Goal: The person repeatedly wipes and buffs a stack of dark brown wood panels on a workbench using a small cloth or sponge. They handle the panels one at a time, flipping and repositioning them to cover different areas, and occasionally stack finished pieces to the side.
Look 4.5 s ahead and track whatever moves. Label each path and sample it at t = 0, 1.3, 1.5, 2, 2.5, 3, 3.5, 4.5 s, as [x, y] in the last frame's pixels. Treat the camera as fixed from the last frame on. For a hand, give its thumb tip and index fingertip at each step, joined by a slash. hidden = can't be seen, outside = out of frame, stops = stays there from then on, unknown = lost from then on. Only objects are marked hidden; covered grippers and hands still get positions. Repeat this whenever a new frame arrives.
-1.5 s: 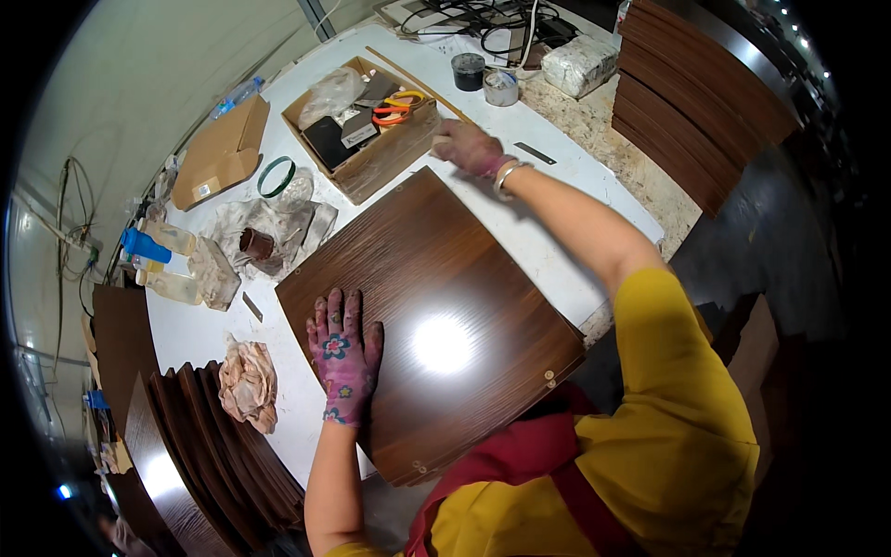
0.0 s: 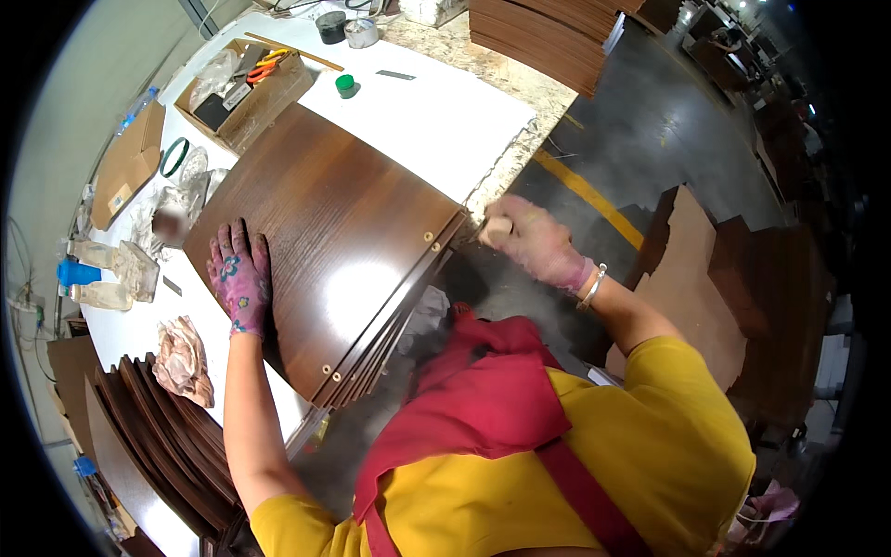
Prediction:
small tan sanding block: [494, 230] [350, 345] [326, 364] hidden hidden hidden [331, 192] hidden
left hand: [258, 240]/[235, 221] [269, 242]/[248, 222] [271, 242]/[247, 222] [342, 264]/[311, 237] [357, 270]/[333, 258] [351, 270]/[309, 247] [307, 247]/[277, 220] [376, 319]/[365, 274]
right hand: [489, 227]/[490, 211] [310, 431]/[312, 426] [321, 372]/[309, 350] [302, 401]/[299, 400] [260, 351]/[256, 356] [184, 239]/[179, 244] [332, 196]/[315, 174] [251, 357]/[249, 349]

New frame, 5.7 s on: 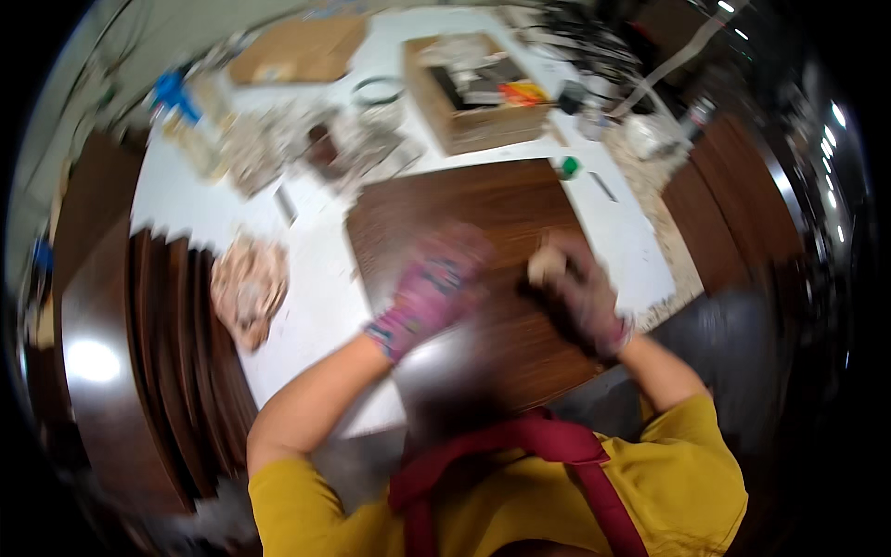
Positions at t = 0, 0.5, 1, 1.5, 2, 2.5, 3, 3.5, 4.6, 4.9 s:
small tan sanding block: [546, 265] [633, 224] [710, 185] [608, 261] [602, 288] [526, 193] [366, 181] [457, 155] [545, 192] [588, 268]
dark brown wood panel: [480, 285] [441, 257] [642, 280] [511, 300] [482, 295] [468, 304] [477, 296] stops
left hand: [473, 290]/[479, 247] [320, 139]/[318, 142] [305, 430]/[366, 398] [516, 420]/[511, 393] [460, 193]/[434, 161] [507, 288]/[504, 244] [500, 270]/[504, 231] [492, 273]/[484, 225] [467, 269]/[467, 224] [463, 263]/[465, 219]
right hand: [535, 272]/[533, 242] [532, 285]/[539, 254] [721, 194]/[710, 178] [627, 251]/[604, 240] [620, 280]/[607, 264] [532, 196]/[521, 180] [358, 184]/[358, 180] [454, 157]/[454, 153] [543, 194]/[548, 188] [586, 269]/[588, 262]

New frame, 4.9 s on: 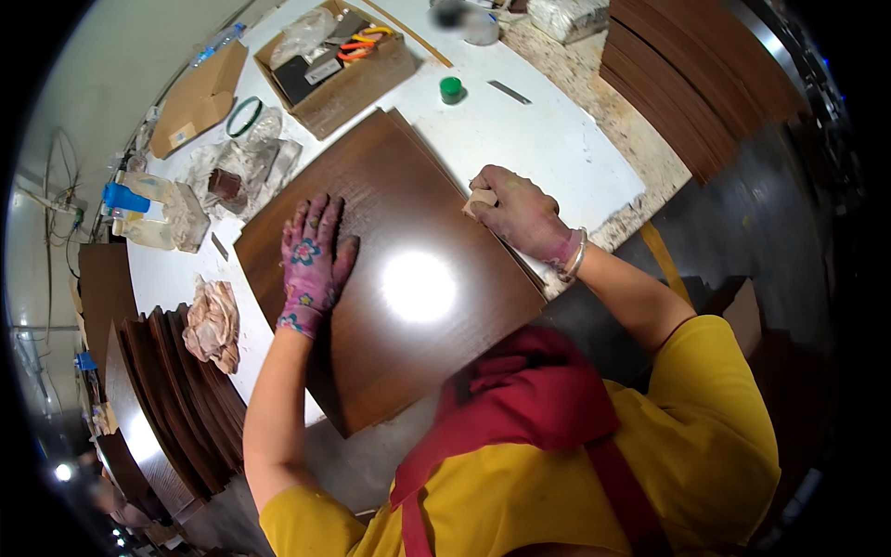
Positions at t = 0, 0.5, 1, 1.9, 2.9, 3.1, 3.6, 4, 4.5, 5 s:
small tan sanding block: [480, 203] [572, 311] [558, 299] [543, 295] hidden hidden hidden hidden hidden [443, 163]
left hand: [349, 242]/[335, 201] [345, 229]/[335, 194] [348, 272]/[343, 235] unknown
right hand: [473, 208]/[482, 195] [569, 312]/[576, 284] [547, 300]/[566, 282] [531, 295]/[546, 279] [343, 452]/[344, 445] [370, 397]/[366, 359] [326, 427]/[321, 422] [308, 386]/[305, 385] [227, 237]/[230, 235] [446, 166]/[434, 149]

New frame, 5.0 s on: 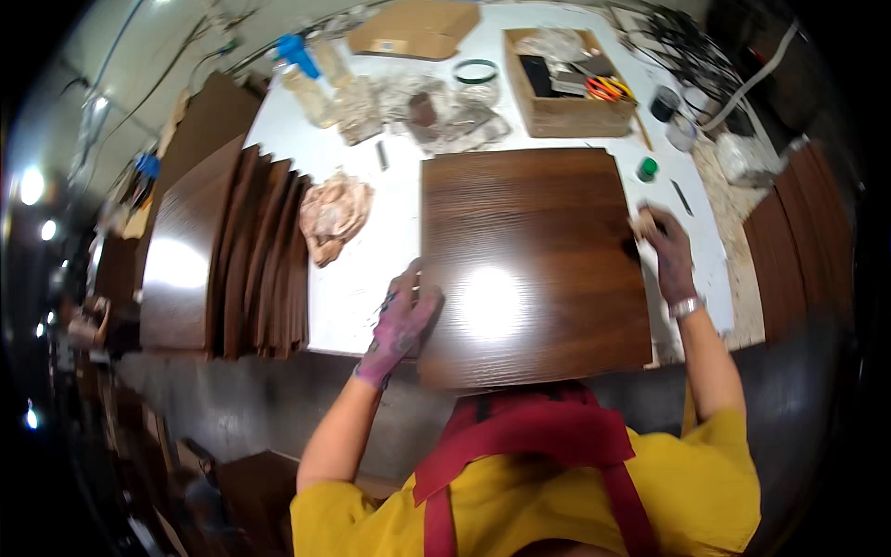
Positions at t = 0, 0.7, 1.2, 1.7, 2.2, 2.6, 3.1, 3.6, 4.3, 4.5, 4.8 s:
small tan sanding block: [642, 224] [649, 252] [326, 222] [180, 274] [333, 231] [679, 299] [719, 311] [503, 150] [458, 140] [521, 141] [607, 149]
dark brown wood panel: [532, 265] [537, 239] [253, 250] [224, 231] [194, 239] stops
left hand: [438, 285]/[424, 261] [463, 234]/[443, 204] [158, 262]/[162, 243] [154, 270]/[156, 259] [151, 238]/[147, 214] [498, 196]/[495, 159] [601, 250]/[608, 216] [523, 245]/[522, 208] [522, 253]/[518, 219] [521, 247]/[518, 206] [515, 244]/[515, 202]
right hand: [646, 228]/[638, 210] [656, 253]/[649, 229] [347, 228]/[328, 192] [187, 274]/[181, 248] [334, 248]/[326, 215] [701, 302]/[696, 282] [734, 310]/[725, 291] [507, 147]/[507, 137] [462, 141]/[464, 140] [519, 141]/[520, 140] [613, 149]/[612, 149]

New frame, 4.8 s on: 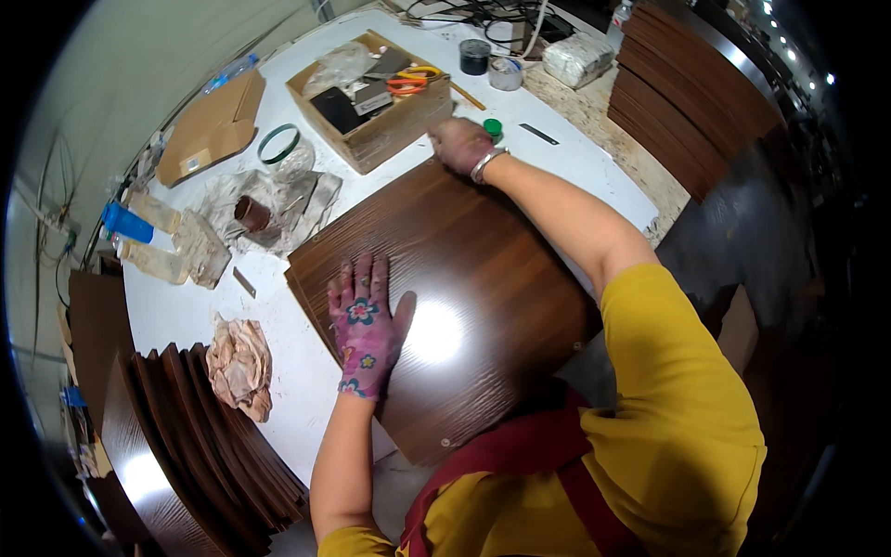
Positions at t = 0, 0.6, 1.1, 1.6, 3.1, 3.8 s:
small tan sanding block: [436, 141] [471, 160] [472, 150] [502, 175] [607, 333] hidden
left hand: [407, 296]/[381, 258] [393, 305]/[373, 262] [390, 303]/[373, 259] [383, 301]/[369, 259] [401, 302]/[392, 263] [407, 304]/[396, 264]
right hand: [441, 137]/[441, 137] [467, 153]/[460, 144] [473, 148]/[461, 146] [504, 181]/[493, 175] [595, 338]/[603, 323] [404, 483]/[397, 476]

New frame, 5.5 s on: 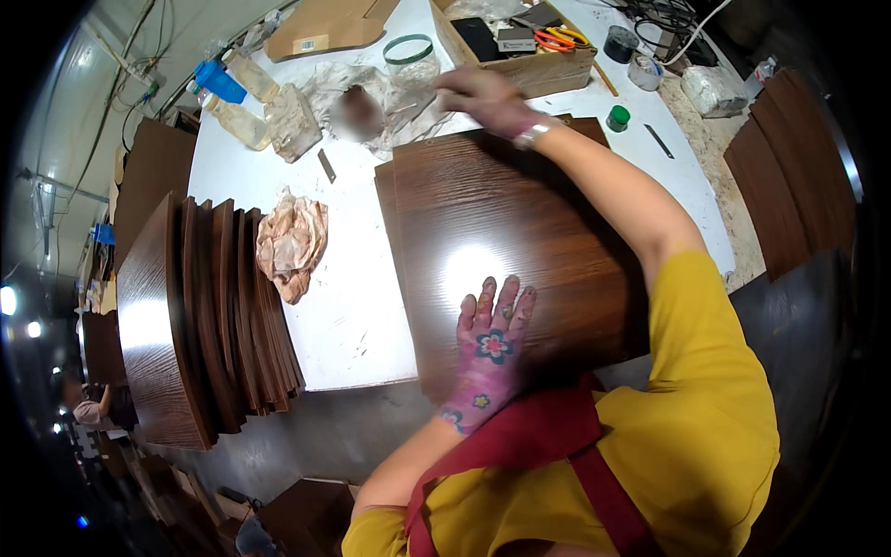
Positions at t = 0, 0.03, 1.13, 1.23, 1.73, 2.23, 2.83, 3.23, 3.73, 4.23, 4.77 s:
small tan sanding block: [448, 97] [472, 93] hidden hidden [415, 113] [627, 175] [593, 142] [593, 141] [686, 92] [697, 167] [624, 202]
dark brown wood panel: [522, 258] [522, 258] [522, 258] [522, 258] [522, 258] [518, 253] [509, 245] [504, 242] [502, 166] [510, 284] [515, 267]
left hand: [534, 341]/[527, 293] [529, 337]/[519, 289] [564, 325]/[550, 272] [564, 324]/[550, 271] [561, 328]/[546, 274] [380, 162]/[389, 155] [339, 145]/[348, 146] [322, 139]/[344, 140] [308, 89]/[307, 62] [337, 377]/[356, 341] [462, 320]/[474, 289]
right hand: [443, 98]/[435, 87] [471, 96]/[463, 83] [387, 257]/[384, 238] [394, 280]/[391, 263] [407, 114]/[405, 104] [644, 167]/[638, 151] [604, 136]/[595, 124] [608, 140]/[596, 125] [694, 84]/[684, 72] [723, 156]/[696, 130] [636, 190]/[621, 178]

